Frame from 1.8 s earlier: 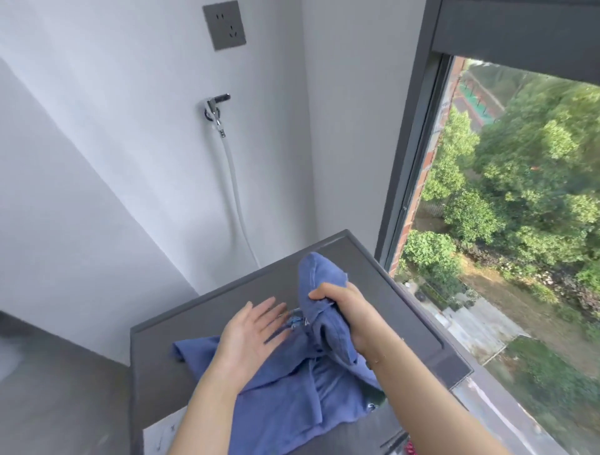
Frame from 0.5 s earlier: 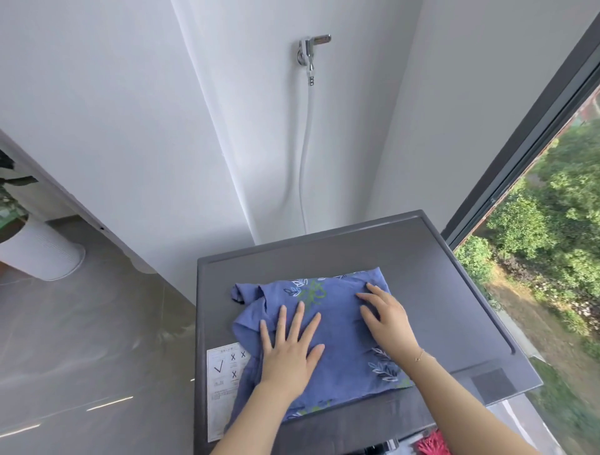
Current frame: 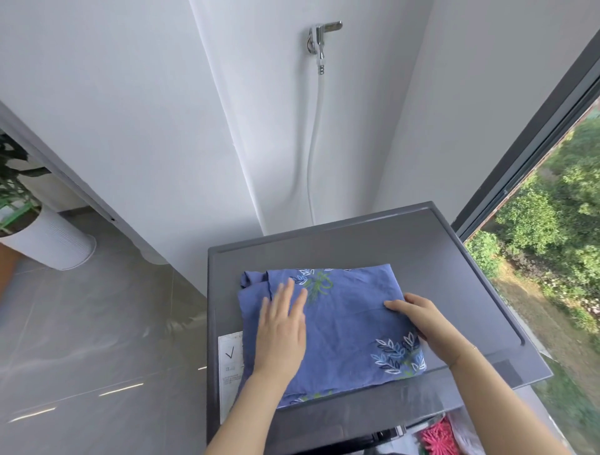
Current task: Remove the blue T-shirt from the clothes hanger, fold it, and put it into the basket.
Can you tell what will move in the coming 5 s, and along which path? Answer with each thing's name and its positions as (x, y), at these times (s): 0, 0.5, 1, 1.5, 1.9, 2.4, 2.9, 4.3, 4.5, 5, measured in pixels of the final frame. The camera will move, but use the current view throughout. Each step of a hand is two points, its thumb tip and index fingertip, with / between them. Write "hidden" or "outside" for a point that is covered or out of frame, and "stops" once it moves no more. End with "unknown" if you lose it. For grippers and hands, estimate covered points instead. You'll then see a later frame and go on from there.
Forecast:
blue T-shirt: (330, 330) (328, 344) (308, 341) (317, 343) (331, 298) (335, 308) (339, 305) (334, 296) (334, 300) (343, 305)
left hand: (298, 322)/(301, 299) (285, 286)/(305, 286) (285, 317)/(285, 303) (297, 292)/(291, 271) (297, 276)/(304, 265) (273, 315)/(284, 311) (290, 283)/(292, 288) (276, 303)/(281, 299) (285, 312)/(288, 307) (286, 288)/(281, 290)
right hand: (382, 304)/(382, 306) (324, 308)/(322, 275) (322, 342)/(342, 308) (361, 343)/(374, 348) (385, 307)/(378, 302) (411, 356)/(384, 350) (389, 289)/(393, 290) (379, 315)/(383, 330) (384, 322)/(384, 333) (400, 300)/(397, 305)

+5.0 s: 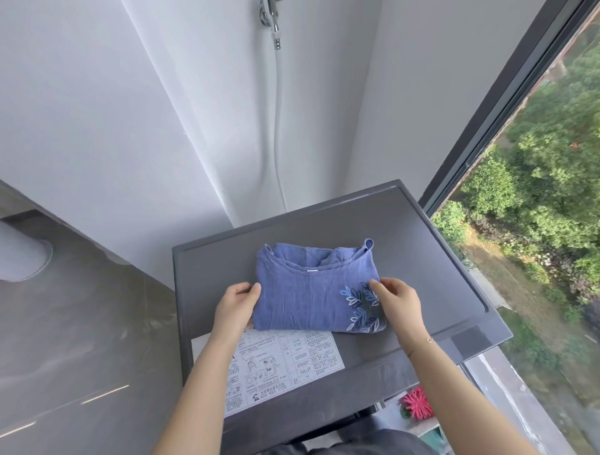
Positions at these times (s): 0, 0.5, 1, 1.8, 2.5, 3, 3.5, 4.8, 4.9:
blue T-shirt: (317, 293) (315, 291) (337, 333) outside outside outside outside outside outside
left hand: (258, 282)/(253, 285) (290, 269)/(292, 273) (303, 291)/(308, 292) outside outside outside outside unknown
right hand: (372, 282)/(370, 287) (352, 277)/(347, 278) (396, 342)/(392, 333) outside outside outside outside unknown

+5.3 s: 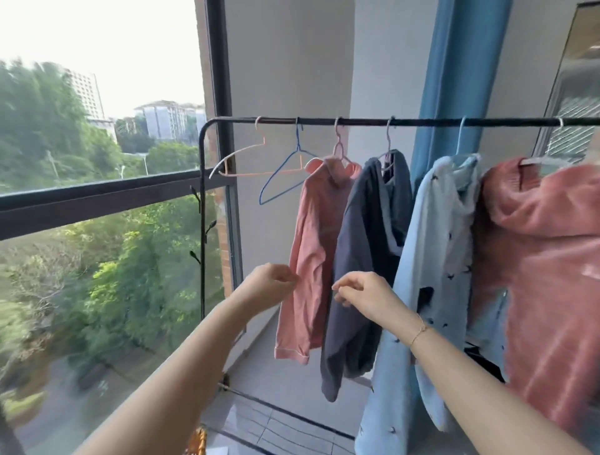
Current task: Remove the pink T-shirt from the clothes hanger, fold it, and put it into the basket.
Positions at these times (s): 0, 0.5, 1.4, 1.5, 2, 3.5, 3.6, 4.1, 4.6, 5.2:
pink T-shirt: (314, 253) (320, 237) (302, 226) (301, 226) (296, 233) (339, 421) outside outside hidden hidden
pink clothes hanger: (338, 156) (338, 156) (344, 144) (343, 145) (336, 153) (417, 186) (417, 186) hidden hidden hidden
left hand: (293, 282)/(301, 284) (325, 186)/(329, 186) (320, 167)/(318, 172) (314, 172)/(314, 174) (285, 185)/(288, 185) (311, 303)/(317, 301) (315, 341)/(324, 340) unknown
right hand: (341, 291)/(331, 292) (366, 174)/(357, 175) (333, 160)/(326, 159) (329, 161)/(322, 161) (319, 158)/(320, 155) (353, 410)/(336, 372) (349, 454)/(335, 405) outside unknown

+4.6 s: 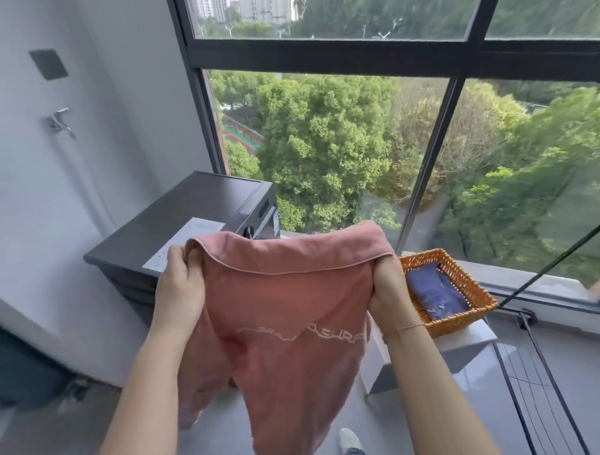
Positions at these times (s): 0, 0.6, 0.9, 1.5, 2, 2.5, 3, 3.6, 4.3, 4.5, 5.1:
pink T-shirt: (286, 324) (310, 212) (281, 188) (169, 184) (193, 221) (194, 224) (185, 217) (193, 213) (197, 211) (199, 209) (198, 214)
left hand: (192, 241)/(196, 259) (281, 180)/(280, 185) (253, 155)/(254, 158) (110, 176)/(104, 171) (162, 217)/(158, 214) (164, 214)/(145, 220) (158, 217)/(141, 228) (177, 241)/(158, 250) (166, 280)/(160, 283) (183, 250)/(170, 243) (237, 204)/(232, 207)
right hand: (365, 236)/(357, 244) (336, 143)/(337, 141) (304, 131)/(306, 130) (122, 106)/(117, 101) (211, 203)/(203, 205) (197, 201)/(197, 192) (177, 190)/(171, 188) (211, 208)/(204, 202) (215, 226)/(204, 224) (229, 207)/(220, 207) (256, 175)/(257, 179)

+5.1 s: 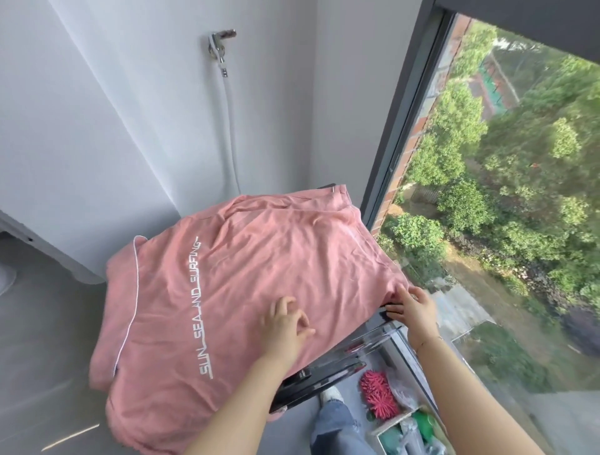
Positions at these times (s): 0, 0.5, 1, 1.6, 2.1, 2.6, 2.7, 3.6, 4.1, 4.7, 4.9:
pink T-shirt: (253, 296) (256, 298) (261, 299) (253, 310) (248, 312) (237, 281) (244, 276) (258, 272) (245, 280) (242, 280) (241, 275)
left hand: (315, 325)/(307, 320) (317, 338)/(306, 306) (266, 349)/(268, 344) (149, 421)/(123, 430) (180, 424)/(187, 427) (129, 324)/(138, 324) (144, 317)/(151, 317) (169, 336)/(146, 321) (170, 379)/(161, 391) (162, 289)/(149, 265) (177, 305)/(169, 284)
right hand: (397, 285)/(397, 288) (425, 317)/(422, 313) (348, 326)/(343, 347) (290, 360)/(291, 375) (328, 330)/(328, 344) (329, 265)/(328, 271) (317, 262)/(315, 263) (342, 274)/(340, 264) (225, 388)/(229, 366) (240, 269)/(243, 283) (249, 226)/(255, 211)

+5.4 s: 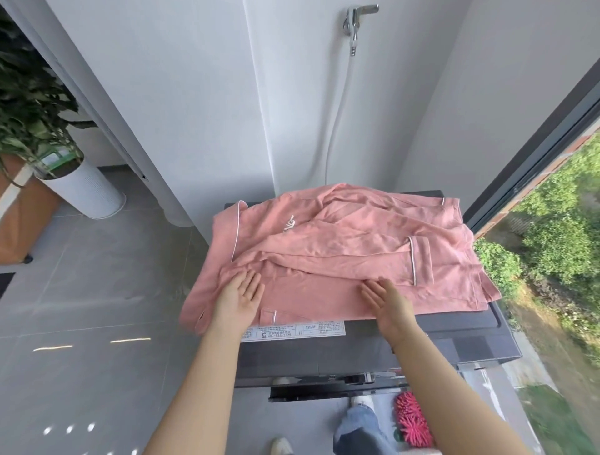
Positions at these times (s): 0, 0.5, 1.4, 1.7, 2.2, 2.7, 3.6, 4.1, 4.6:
pink T-shirt: (337, 258) (343, 259) (340, 260) (338, 259) (352, 299) (348, 301) (370, 291) (372, 287) (362, 280)
left hand: (248, 274)/(254, 268) (255, 271)/(249, 269) (210, 320)/(195, 332) (205, 312)/(201, 315) (213, 363)/(194, 363) (323, 330)/(314, 298) (349, 231)/(337, 222) (327, 223)/(322, 222) (316, 222)/(312, 218)
right hand: (378, 280)/(374, 280) (458, 270)/(455, 259) (407, 304)/(410, 306) (417, 281)/(417, 282) (465, 344)/(482, 350) (403, 333)/(410, 307) (458, 238)/(456, 240) (477, 225)/(472, 234) (469, 243)/(457, 237)

